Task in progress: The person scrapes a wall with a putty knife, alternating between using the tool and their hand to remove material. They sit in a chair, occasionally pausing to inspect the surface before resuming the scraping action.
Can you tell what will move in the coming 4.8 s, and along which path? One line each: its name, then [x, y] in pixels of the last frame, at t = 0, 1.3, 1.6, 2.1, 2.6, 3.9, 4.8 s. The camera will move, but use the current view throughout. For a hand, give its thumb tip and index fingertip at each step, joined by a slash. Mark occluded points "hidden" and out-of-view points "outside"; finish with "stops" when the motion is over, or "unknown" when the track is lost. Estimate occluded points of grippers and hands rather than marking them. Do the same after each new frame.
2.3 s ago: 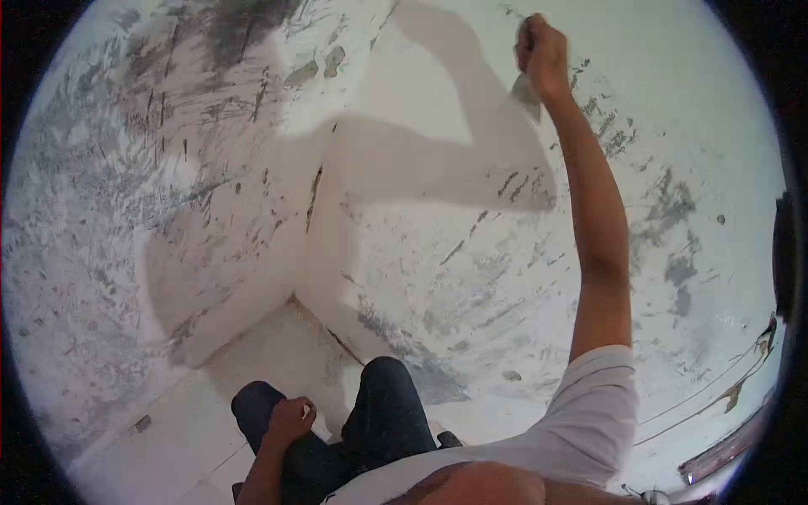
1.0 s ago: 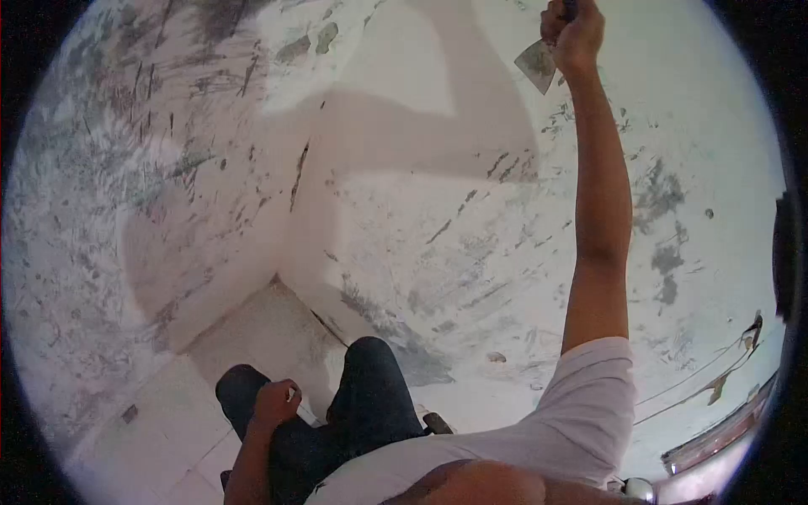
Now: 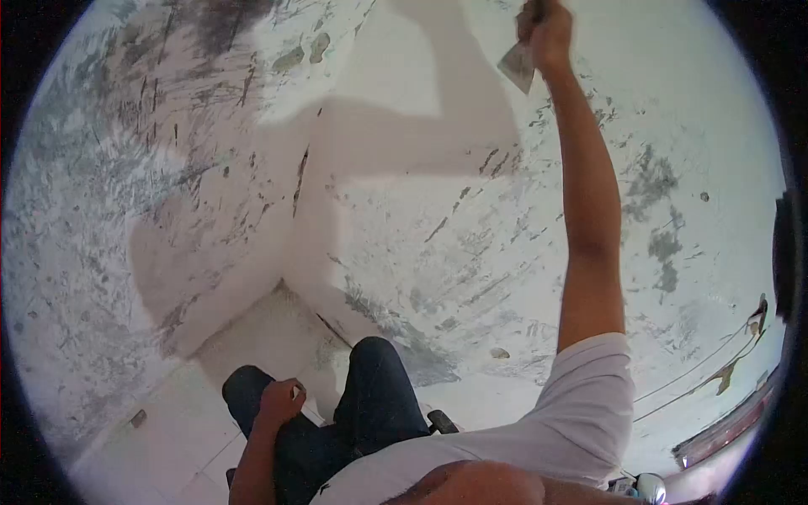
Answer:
putty knife with dark handle: [521, 57] [502, 73] [501, 65] [502, 65] [499, 71] [499, 76] [489, 79]
right hand: outside/[532, 17] [527, 1]/[512, 27] outside/[511, 30] outside/[507, 29] [507, 3]/[500, 37] [526, 14]/[513, 40] [494, 7]/[492, 37]

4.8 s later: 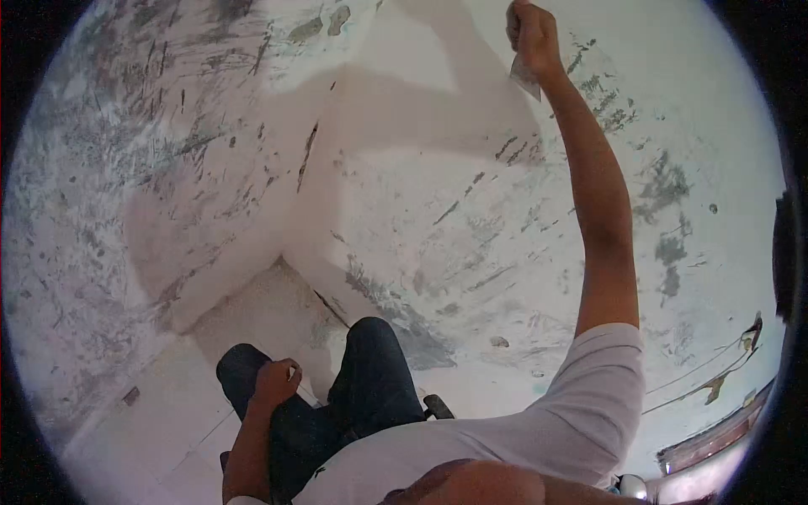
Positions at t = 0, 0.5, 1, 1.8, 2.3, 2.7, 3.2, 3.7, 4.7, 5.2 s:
putty knife with dark handle: [520, 66] [520, 68] [514, 80] [516, 70] [523, 54] [509, 69] [504, 71] [498, 75] [497, 67] [506, 70]
right hand: outside/[526, 25] outside/[521, 26] [542, 4]/[531, 29] [549, 13]/[536, 33] outside/[533, 25] outside/[518, 25] [504, 3]/[507, 33] [493, 14]/[500, 39] [497, 4]/[501, 33] [517, 11]/[516, 37]

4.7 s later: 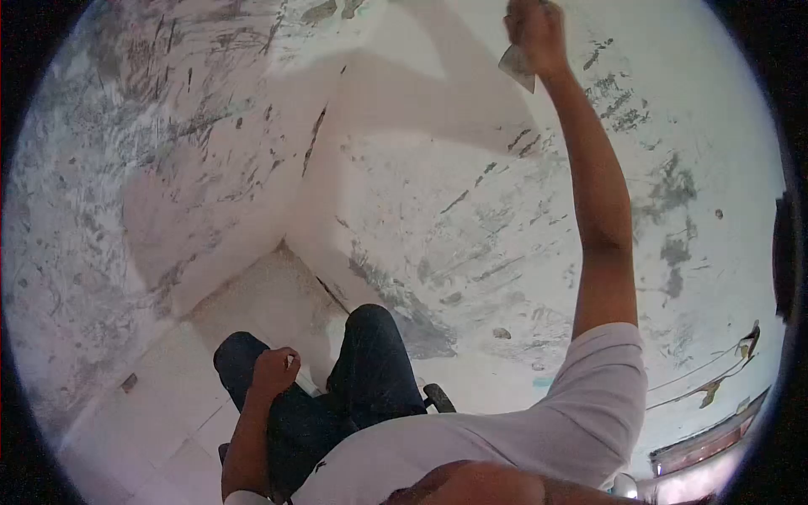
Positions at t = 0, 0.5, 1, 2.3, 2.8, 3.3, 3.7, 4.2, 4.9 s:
putty knife with dark handle: [519, 58] [527, 62] [521, 61] [506, 77] [507, 81] [504, 87] [515, 71] [513, 74] [515, 49]
left hand: [298, 358]/[296, 356] [296, 358]/[294, 356] [298, 358]/[297, 356] [310, 357]/[309, 355] [321, 353]/[319, 350] [322, 352]/[318, 349] [320, 350]/[318, 348] [320, 352]/[318, 349] [322, 357]/[319, 352]
right hand: outside/[525, 25] [540, 4]/[538, 31] [526, 4]/[527, 31] [491, 13]/[501, 36] [492, 14]/[509, 42] [476, 21]/[499, 42] [488, 17]/[506, 44] [478, 19]/[496, 43] [487, 23]/[510, 48]

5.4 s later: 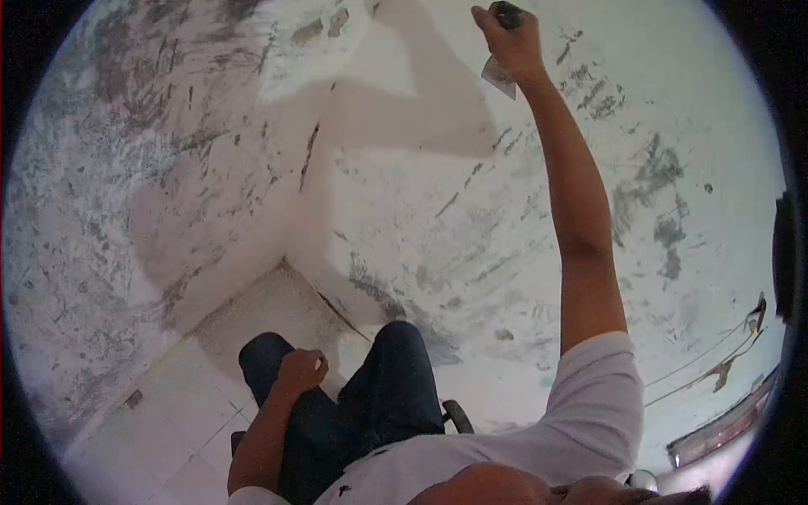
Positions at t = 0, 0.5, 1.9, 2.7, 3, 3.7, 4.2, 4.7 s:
putty knife with dark handle: [499, 67] [482, 68] [478, 75] [479, 73] [473, 92] [474, 78] stops
right hand: [469, 20]/[489, 41] [452, 25]/[477, 42] [457, 30]/[475, 38] [453, 41]/[469, 48] [446, 46]/[463, 51] [447, 47]/[463, 54] [447, 50]/[461, 58] [447, 54]/[461, 57]

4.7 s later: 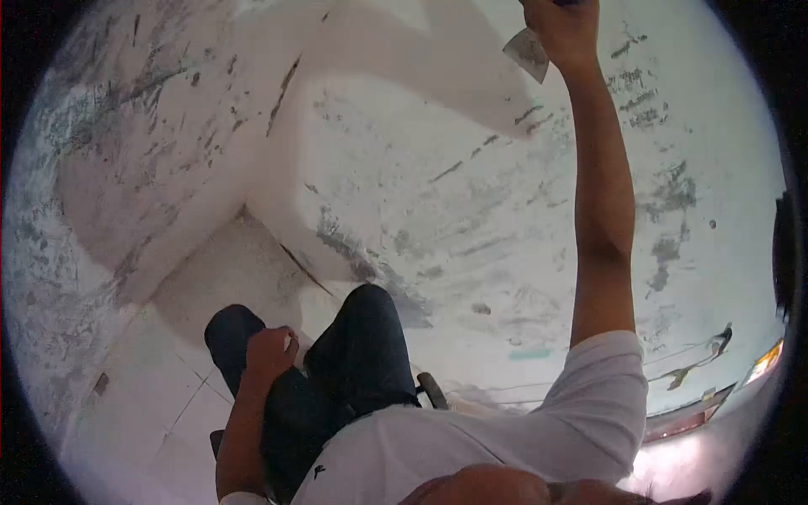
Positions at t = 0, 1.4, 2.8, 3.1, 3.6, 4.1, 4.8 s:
putty knife with dark handle: [530, 45] [508, 72] [523, 68] [513, 71] [491, 64] [308, 311] [297, 349]
right hand: [505, 8]/[525, 18] [491, 19]/[510, 35] [489, 27]/[511, 41] [494, 21]/[518, 37] [461, 51]/[476, 60] [301, 301]/[305, 301] [290, 347]/[288, 341]

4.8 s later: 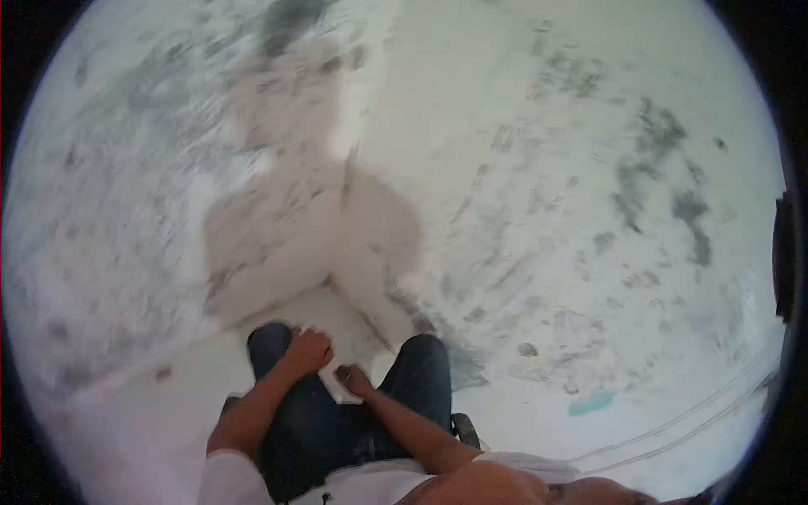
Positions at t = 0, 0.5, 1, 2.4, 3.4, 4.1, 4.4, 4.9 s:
putty knife with dark handle: [343, 377] [341, 376] [342, 366] [340, 383] [340, 379] [328, 380] [316, 381] [287, 389]
left hand: [330, 350]/[324, 348] [231, 326]/[220, 299] [302, 347]/[297, 317] [311, 372]/[311, 361] outside unknown
right hand: [337, 373]/[338, 369] [330, 364]/[334, 363] [333, 359]/[335, 360] [334, 363]/[336, 369] [329, 369]/[333, 371] [319, 370]/[323, 373] [305, 372]/[310, 376] [274, 381]/[280, 382]

